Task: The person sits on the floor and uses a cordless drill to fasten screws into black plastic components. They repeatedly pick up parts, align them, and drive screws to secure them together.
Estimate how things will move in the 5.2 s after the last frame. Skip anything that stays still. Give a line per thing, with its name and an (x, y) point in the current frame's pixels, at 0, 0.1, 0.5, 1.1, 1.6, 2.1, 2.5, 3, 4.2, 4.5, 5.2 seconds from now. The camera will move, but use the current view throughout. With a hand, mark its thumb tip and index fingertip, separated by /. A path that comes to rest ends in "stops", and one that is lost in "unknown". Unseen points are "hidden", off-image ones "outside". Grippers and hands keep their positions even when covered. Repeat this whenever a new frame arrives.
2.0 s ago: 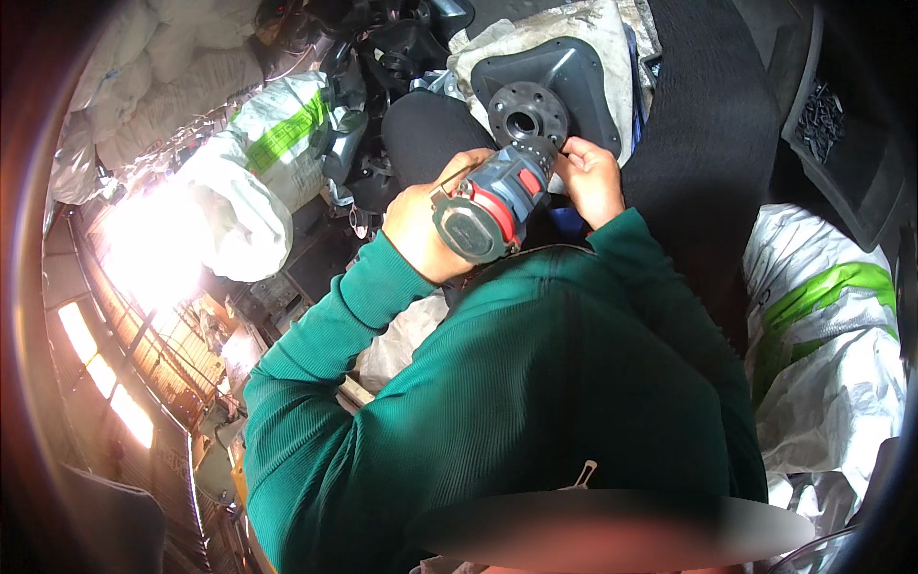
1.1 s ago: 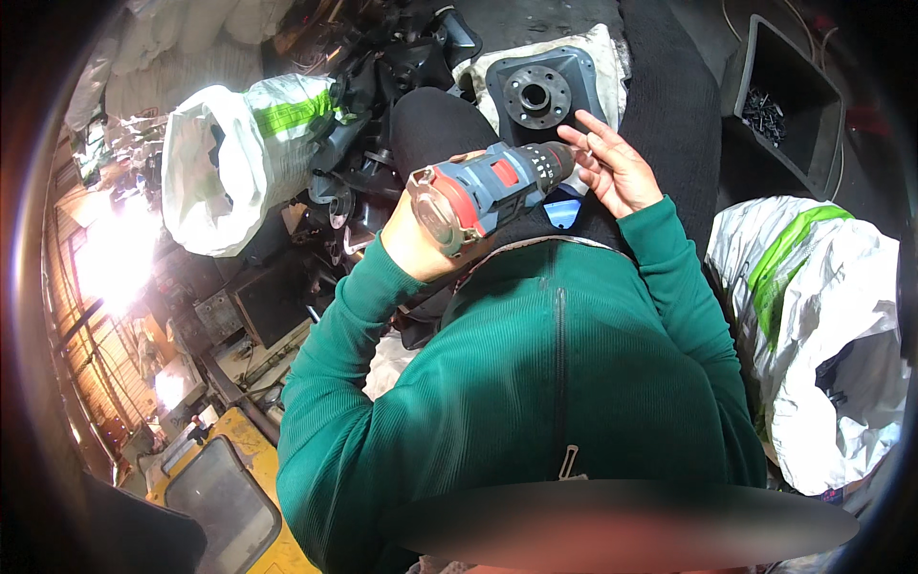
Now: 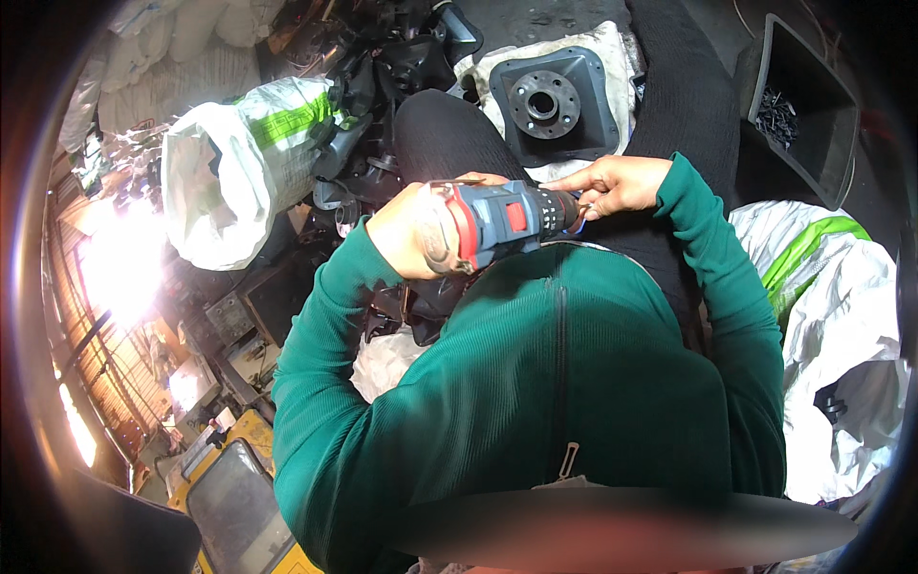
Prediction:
blue and red cordless drill: (491, 221) (488, 209) (450, 137) (485, 102) (508, 99) (474, 101) (491, 143) (507, 135) (507, 128) (508, 132) (487, 134)
black plastic horn with round flange: (551, 103) (551, 103) (551, 103) (551, 85) (554, 80) (546, 87) (540, 94) stops
small silver screws: hidden hidden (631, 66) (571, 65) stops
left hand: (479, 260)/(505, 204) (475, 253)/(501, 195) (460, 196)/(455, 141) (475, 142)/(481, 110) (497, 127)/(510, 75) (478, 159)/(479, 121) (485, 184)/(482, 153) (491, 172)/(494, 144) (491, 157)/(490, 127) (488, 160)/(485, 131) (493, 172)/(487, 140)
right hand: (587, 214)/(540, 183) (585, 207)/(540, 172) (620, 73)/(610, 65) (557, 71)/(559, 95) (559, 74)/(564, 99) (550, 69)/(554, 95) (544, 71)/(551, 92) stops

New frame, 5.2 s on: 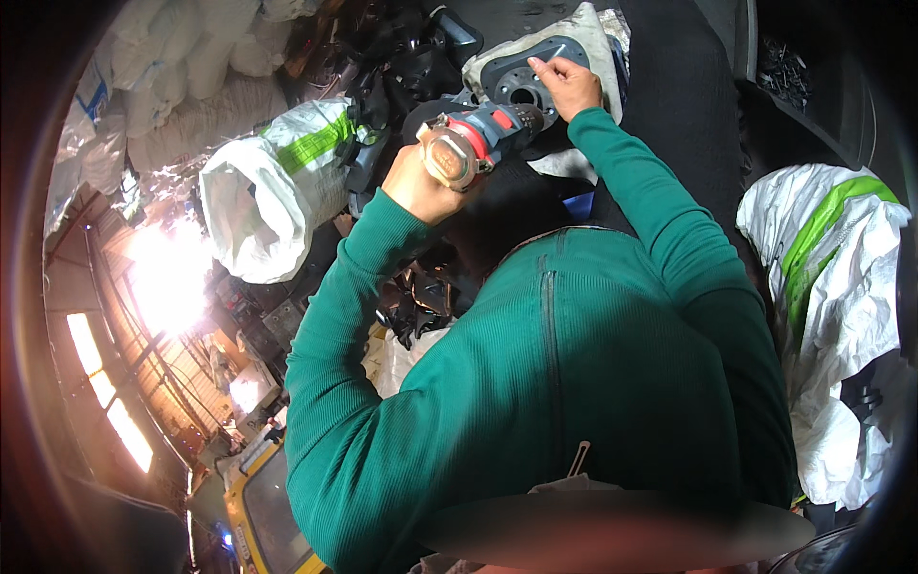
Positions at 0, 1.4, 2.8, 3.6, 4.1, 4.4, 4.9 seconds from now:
blue and red cordless drill: (473, 141) (490, 141) (488, 134) (489, 131) (487, 206) (517, 237) (506, 238)
black plastic horn with round flange: (529, 88) (528, 85) (528, 85) (528, 85) (533, 93) (544, 92) (461, 167)
left hand: (484, 176)/(476, 146) (453, 140)/(490, 104) (463, 152)/(501, 96) (464, 152)/(500, 97) (477, 239)/(486, 172) (478, 273)/(484, 219) (406, 201)/(387, 192)
right hand: (529, 64)/(542, 79) (527, 64)/(540, 79) (527, 62)/(543, 80) (527, 65)/(543, 80) (550, 55)/(561, 70) (555, 73)/(563, 82) (512, 99)/(524, 120)

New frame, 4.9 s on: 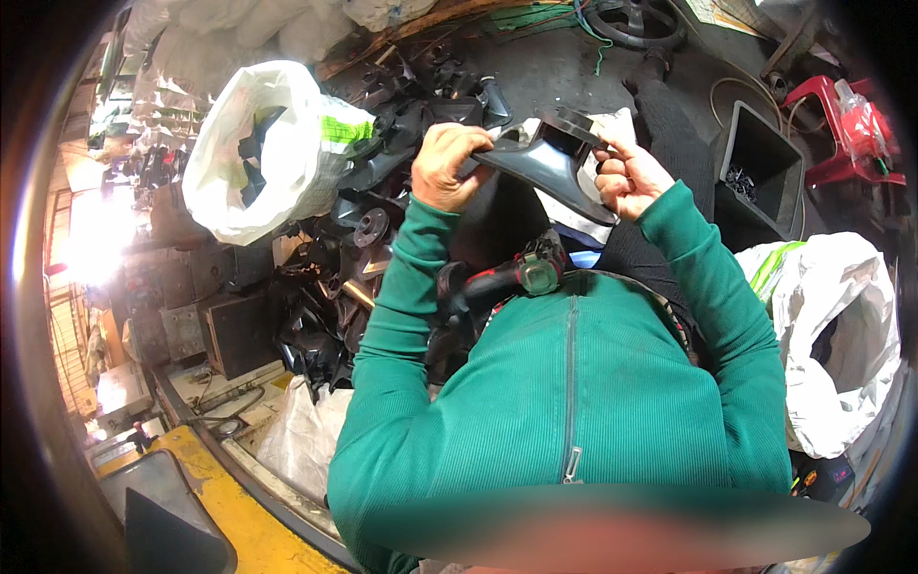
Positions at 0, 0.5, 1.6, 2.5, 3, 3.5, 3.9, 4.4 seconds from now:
black plastic horn with round flange: (549, 161) (489, 191) (346, 304) hidden hidden hidden hidden hidden
black plastic square horn base: hidden hidden hidden hidden (539, 85) (582, 151) (590, 154) (564, 146)
left hand: (486, 169)/(488, 146) (418, 223)/(414, 207) (373, 285)/(361, 287) (235, 200)/(231, 212) (472, 110)/(498, 82) (572, 206)/(580, 175) (577, 188)/(588, 167) (540, 150)/(544, 144)
right hand: (602, 132)/(599, 152) (542, 149)/(532, 172) (701, 143)/(686, 139) (739, 254)/(730, 255) (864, 308)/(862, 314) (798, 335)/(805, 343) (810, 346)/(818, 351) (690, 141)/(688, 145)

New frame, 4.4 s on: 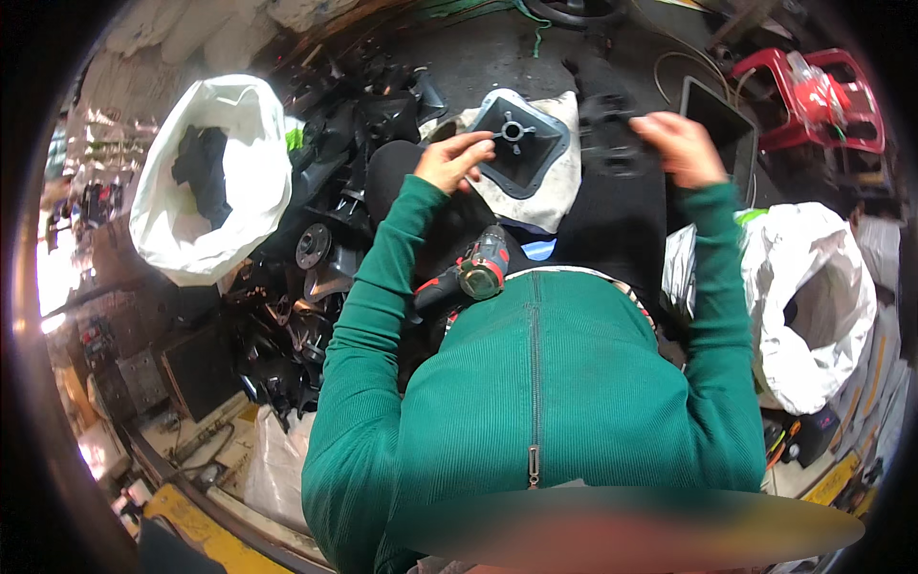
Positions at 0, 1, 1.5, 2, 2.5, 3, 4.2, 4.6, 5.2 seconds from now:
blue and red cordless drill: (478, 270) (477, 277) (443, 208) (443, 213) (438, 221) (416, 160) (416, 136) (425, 130) (442, 141)
black plastic square horn base: (516, 142) (533, 122) (533, 122) (533, 122) (533, 122) (520, 133) stops
black round flange with holes: (610, 135) (519, 123) (519, 123) (519, 123) (519, 123) (511, 133) (499, 142) stops
small silver screws: hidden (585, 165) (567, 173) (552, 185) (534, 190) hidden hidden hidden hidden
left hand: (486, 146)/(488, 138) (459, 285)/(467, 245) (476, 246)/(461, 207) (476, 242)/(468, 206) (462, 255)/(455, 217) (447, 194)/(425, 156) (440, 169)/(426, 138) (451, 160)/(433, 131) (457, 163)/(447, 134)
right hand: (648, 125)/(644, 127) (597, 138)/(563, 125) (577, 134)/(536, 129) (557, 159)/(523, 159) (541, 182)/(528, 179) (542, 134)/(541, 139) (508, 123)/(506, 132) (507, 123)/(510, 125) (510, 124)/(514, 125)

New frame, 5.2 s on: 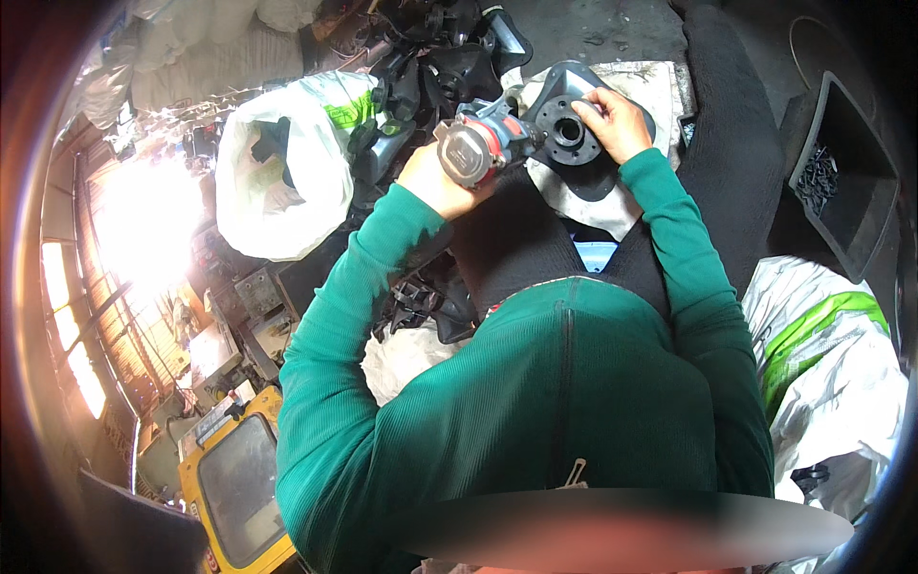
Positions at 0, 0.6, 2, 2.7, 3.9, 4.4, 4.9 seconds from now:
blue and red cordless drill: (480, 145) (462, 176) (521, 286) (457, 235) (471, 203) (444, 205) (447, 188)
left hand: (488, 183)/(481, 143) (489, 218)/(471, 165) (515, 311)/(524, 252) (474, 259)/(477, 220) (492, 236)/(484, 184) (465, 230)/(455, 176) (474, 222)/(460, 177)
right hand: (575, 108)/(586, 103) (638, 119)/(630, 99) (614, 187)/(617, 149) (610, 114)/(607, 113) (602, 152)/(617, 146) (612, 100)/(598, 96) (618, 111)/(611, 107)

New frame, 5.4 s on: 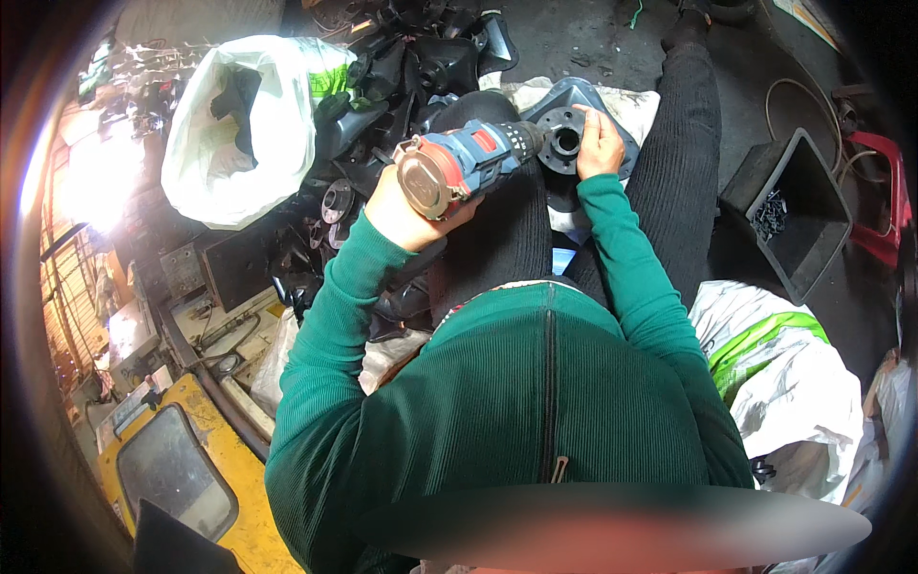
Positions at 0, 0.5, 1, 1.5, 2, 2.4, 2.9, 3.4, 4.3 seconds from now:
blue and red cordless drill: (459, 164) (476, 146) (489, 135) (510, 112) (505, 104) (528, 90) (519, 47) (525, 87) (468, 159)
black plastic square horn base: (577, 129) (573, 124) (574, 124) (584, 131) (583, 128) (585, 129) (583, 132) (583, 129) (603, 145)
black round flange with holes: (565, 139) (567, 144) (568, 143) (565, 142) (566, 142) (564, 144) (562, 146) (565, 144) (583, 143)
left hand: (466, 203)/(464, 161) (476, 189)/(478, 148) (493, 177)/(491, 140) (506, 156)/(506, 119) (508, 149)/(506, 116) (517, 130)/(518, 103) (514, 99)/(541, 58) (512, 130)/(516, 102) (462, 194)/(483, 169)
right hand: (595, 113)/(580, 109) (601, 125)/(591, 118) (602, 125)/(591, 117) (597, 118)/(584, 111) (598, 119)/(584, 112) (596, 122)/(582, 114) (595, 123)/(589, 117) (599, 122)/(591, 118) (640, 131)/(651, 113)

